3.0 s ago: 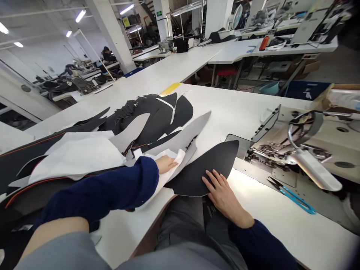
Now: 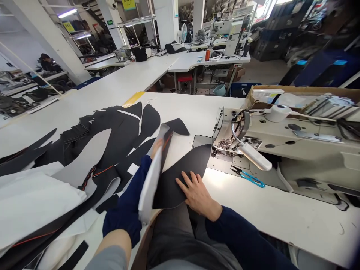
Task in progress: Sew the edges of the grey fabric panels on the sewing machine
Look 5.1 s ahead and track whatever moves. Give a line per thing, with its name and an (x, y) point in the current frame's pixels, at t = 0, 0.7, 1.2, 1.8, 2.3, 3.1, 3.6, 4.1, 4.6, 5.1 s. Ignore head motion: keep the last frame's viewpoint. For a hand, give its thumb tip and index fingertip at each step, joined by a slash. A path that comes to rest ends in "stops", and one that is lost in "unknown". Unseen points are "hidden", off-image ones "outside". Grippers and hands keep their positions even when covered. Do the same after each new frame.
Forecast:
grey fabric panel with white lining: hidden (179, 180) (183, 183) (189, 181) (189, 182) (192, 172) (190, 161) (191, 161) (193, 153) (193, 144)
dark grey leaf-shaped fabric panel: (180, 178) (205, 169) hidden hidden hidden hidden hidden hidden hidden hidden
right hand: (182, 197)/(177, 177) (190, 202)/(189, 206) (191, 204)/(187, 205) unknown

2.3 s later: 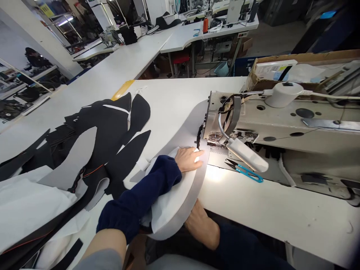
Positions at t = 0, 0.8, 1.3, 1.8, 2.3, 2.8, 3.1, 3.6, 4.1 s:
grey fabric panel with white lining: (180, 178) (184, 168) (181, 157) (182, 156) (184, 147) (184, 137) (183, 133) stops
left hand: (202, 162)/(204, 152) (204, 153)/(204, 143) (194, 186)/(200, 177) (194, 187)/(200, 177) (198, 173)/(202, 167) (201, 160)/(203, 157) (203, 153)/(205, 149) (194, 167)/(201, 160) (198, 163)/(203, 156)
right hand: (183, 212)/(173, 205) (186, 204)/(175, 196) (181, 215)/(180, 215) (179, 216)/(178, 209) (183, 202)/(182, 198) (188, 187)/(185, 182) (181, 187)/(179, 180) (176, 194)/(173, 185) (179, 193)/(177, 184)

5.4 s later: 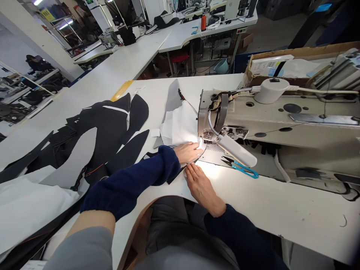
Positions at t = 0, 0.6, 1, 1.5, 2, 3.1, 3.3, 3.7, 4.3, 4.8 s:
grey fabric panel with white lining: (180, 126) (180, 124) (179, 125) (174, 127) (172, 126) (173, 125) (173, 124) (172, 125) (173, 125) (173, 122)
dark grey leaf-shaped fabric panel: (175, 175) (181, 173) (181, 174) (190, 174) (189, 172) (191, 165) (190, 166) (197, 156) stops
left hand: (199, 156)/(200, 154) (197, 153)/(200, 151) (196, 152)/(199, 155) (199, 149)/(202, 149) (195, 153)/(201, 154) (194, 155)/(200, 147) (194, 156)/(200, 146) (201, 149)/(199, 150) (201, 144)/(200, 146) (201, 142)/(201, 143)
right hand: (190, 178)/(185, 169) (196, 174)/(191, 165) (198, 173)/(192, 164) (204, 167)/(199, 160) (194, 173)/(195, 162) (188, 176)/(191, 163) (188, 175)/(191, 164) (187, 175)/(190, 163) (189, 171)/(189, 162) (190, 168)/(189, 158)

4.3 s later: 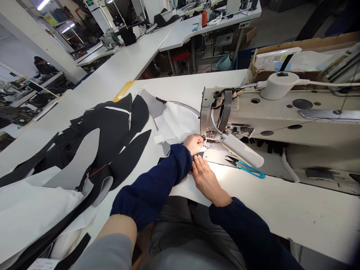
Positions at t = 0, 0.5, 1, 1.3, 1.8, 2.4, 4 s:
grey fabric panel with white lining: (174, 124) (175, 121) (176, 120) (176, 119) (176, 119) (173, 118) (131, 156)
dark grey leaf-shaped fabric panel: (199, 154) (198, 153) (197, 152) (196, 153) (196, 152) (197, 152) (146, 138)
left hand: (203, 143)/(203, 145) (203, 141)/(203, 142) (202, 142)/(202, 143) (202, 142)/(202, 142) (199, 139)/(203, 139) (199, 139)/(201, 137) (119, 172)/(123, 177)
right hand: (191, 171)/(192, 161) (193, 167)/(192, 158) (194, 166)/(193, 157) (195, 165)/(193, 156) (194, 164)/(194, 155) (195, 164)/(195, 156) (207, 178)/(202, 166)

